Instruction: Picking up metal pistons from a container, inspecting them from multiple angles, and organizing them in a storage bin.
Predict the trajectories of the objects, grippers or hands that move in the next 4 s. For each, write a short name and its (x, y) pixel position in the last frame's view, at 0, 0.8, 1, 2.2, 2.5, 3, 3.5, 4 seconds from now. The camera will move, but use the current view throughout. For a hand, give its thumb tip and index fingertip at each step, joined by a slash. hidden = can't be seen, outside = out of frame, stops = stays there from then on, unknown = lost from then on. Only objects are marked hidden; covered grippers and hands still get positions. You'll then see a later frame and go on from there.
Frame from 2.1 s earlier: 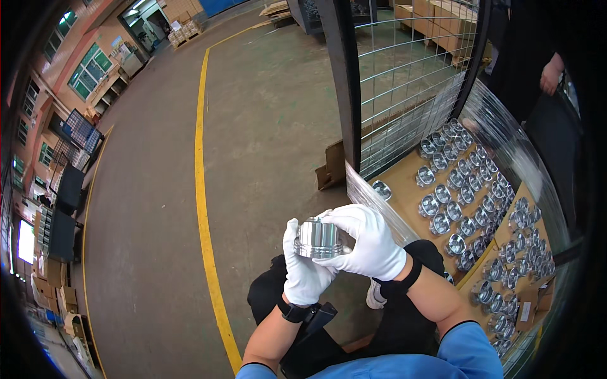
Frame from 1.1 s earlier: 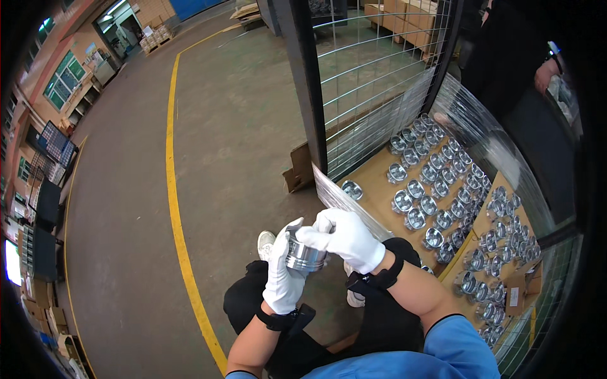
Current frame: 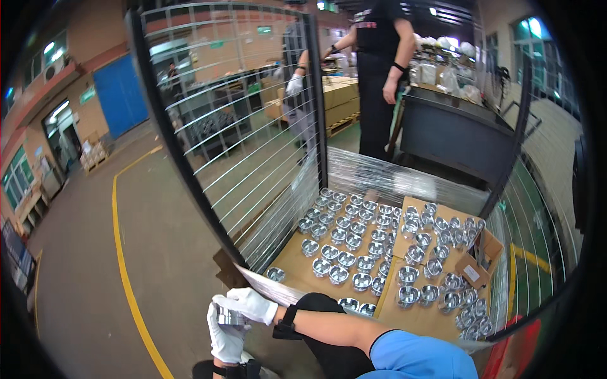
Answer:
shiny metal piston: (230, 314) (201, 317) (218, 305) (226, 319) (226, 320) (217, 317) (209, 326) (215, 323)
left hand: (209, 307)/(226, 302) (191, 316)/(201, 309) (206, 316)/(215, 297) (195, 316)/(240, 310) (199, 317)/(237, 309) (211, 327)/(207, 302) (210, 343)/(196, 307) (225, 338)/(196, 307)
right hand: (216, 307)/(225, 312) (206, 328)/(200, 306) (221, 316)/(213, 297) (242, 315)/(228, 307) (241, 315)/(228, 308) (245, 305)/(224, 290) (245, 307)/(223, 299) (246, 308)/(223, 300)

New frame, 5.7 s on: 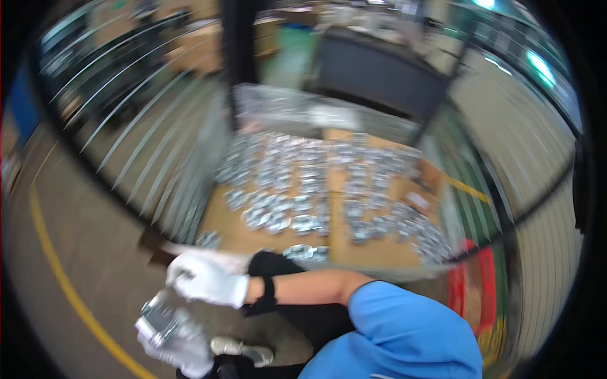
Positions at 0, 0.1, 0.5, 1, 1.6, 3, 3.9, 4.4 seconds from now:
shiny metal piston: (158, 321) (154, 317) (161, 301) (170, 274) (180, 272) (142, 318) (152, 322) (142, 323)
small open cardboard box of tools: (424, 188) (424, 188) (437, 188) (429, 202) (408, 214) (410, 221) stops
black marker pen: hidden hidden hidden hidden hidden (205, 316) (185, 331) (219, 333)
left hand: (142, 327)/(156, 300) (140, 320)/(158, 292) (144, 308)/(161, 279) (155, 282)/(175, 255) (160, 278)/(181, 257) (130, 333)/(143, 303) stops
right hand: (181, 283)/(175, 279) (207, 258)/(196, 252) (428, 196)/(433, 189) (427, 229)/(430, 224) (421, 208)/(418, 206) (233, 317)/(222, 308) (220, 342)/(191, 330) (245, 338)/(222, 327)

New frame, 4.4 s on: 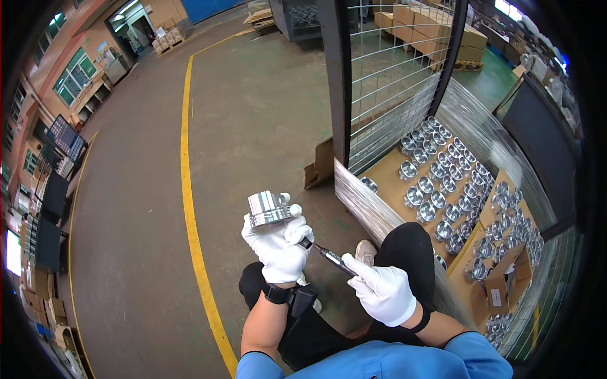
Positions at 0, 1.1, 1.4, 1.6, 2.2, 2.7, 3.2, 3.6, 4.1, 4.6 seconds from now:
shiny metal piston: (269, 209) (369, 228) (406, 295) (435, 327) outside hidden hidden hidden hidden hidden
shiny metal piston: (408, 171) (408, 171) (408, 171) (408, 171) (408, 171) (408, 171) (434, 177) (400, 171) (320, 223) (313, 246)
black marker pen: (337, 262) (497, 291) (516, 292) (516, 292) hidden hidden hidden hidden hidden hidden
left hand: (248, 214)/(286, 198) (357, 213)/(390, 223) (407, 264)/(423, 274) (415, 317)/(424, 316) (407, 252)/(415, 261) (325, 215)/(349, 216) (332, 216)/(348, 212) (334, 225)/(347, 216) (327, 245)/(312, 201) (334, 273)/(285, 211)
right hand: (355, 280)/(349, 258) (513, 283)/(531, 274) (402, 315)/(436, 276) (431, 335)/(442, 326) outside (451, 234)/(445, 221) (428, 181)/(430, 179) (395, 173)/(402, 175) (344, 244)/(335, 226) (331, 238)/(317, 243)

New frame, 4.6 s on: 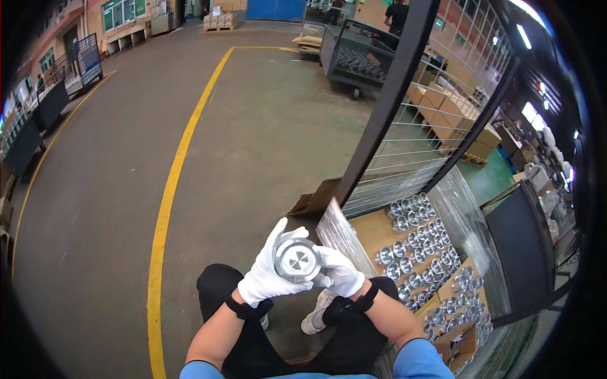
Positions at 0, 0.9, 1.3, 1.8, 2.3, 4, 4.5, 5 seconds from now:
shiny metal piston: (298, 261) (297, 240) (327, 221) (357, 156) (344, 223) (353, 222) (344, 219) (335, 216)
left hand: (309, 290)/(285, 220) (284, 240)/(297, 227) (307, 256)/(321, 253) (349, 316)/(380, 324) (311, 259)/(326, 261) (278, 230)/(294, 232) (331, 207)/(321, 195) (318, 233)/(324, 228)
right hand: (319, 258)/(303, 259) (320, 244)/(314, 238) (340, 227)/(336, 232) (367, 162)/(360, 170) (355, 226)/(347, 215) (360, 232)/(358, 233) (320, 217)/(315, 217) (347, 240)/(347, 223)

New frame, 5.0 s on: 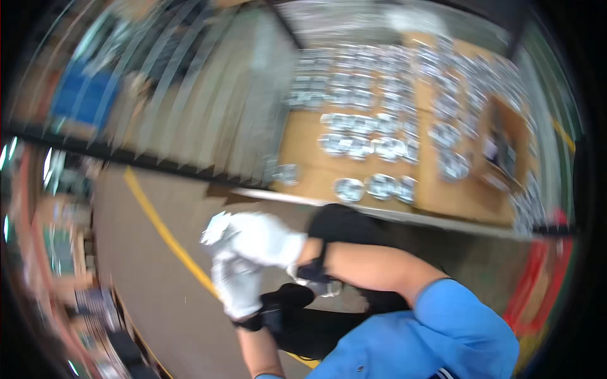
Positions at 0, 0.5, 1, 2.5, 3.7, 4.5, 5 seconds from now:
shiny metal piston: (218, 230) (259, 253) (268, 262) (259, 287) (261, 277) (251, 282) (255, 287)
left hand: (224, 257)/(228, 241) (242, 279)/(254, 259) (250, 283)/(260, 270) (295, 282)/(232, 291) (254, 289)/(237, 277) (231, 300)/(241, 267) (284, 294)/(229, 285)
right hand: (233, 244)/(218, 235) (276, 260)/(255, 249) (272, 246)/(264, 247) (263, 260)/(240, 263) (273, 266)/(260, 265) (268, 285)/(235, 263) (274, 279)/(231, 268)

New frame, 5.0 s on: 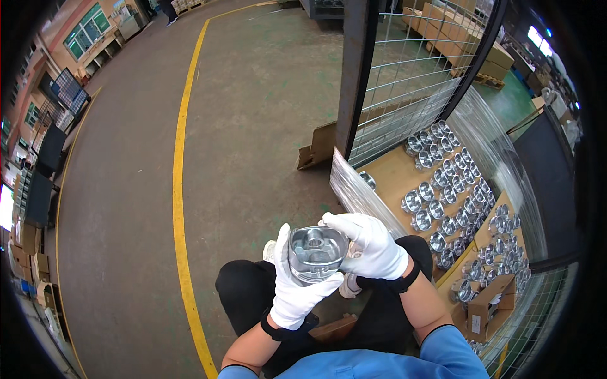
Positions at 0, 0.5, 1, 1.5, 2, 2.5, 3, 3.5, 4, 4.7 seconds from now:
shiny metal piston: (317, 254) (310, 257) (312, 251) (321, 260) (319, 259) (329, 249) (404, 157) (376, 172) stops
left hand: (343, 282)/(280, 225) (310, 292)/(305, 227) (299, 280)/(310, 229) (316, 288)/(304, 226) (313, 293)/(297, 232) (318, 283)/(316, 222) (319, 260)/(310, 221) (304, 248)/(305, 227) (304, 248)/(305, 225) (310, 242)/(312, 222)
right hand: (334, 260)/(324, 219) (328, 288)/(328, 230) (327, 287)/(327, 226) (334, 299)/(329, 232) (328, 287)/(329, 231) (327, 271)/(326, 216) (400, 165)/(405, 161) (373, 179)/(382, 172) (363, 183)/(367, 183) (408, 166)/(413, 163)

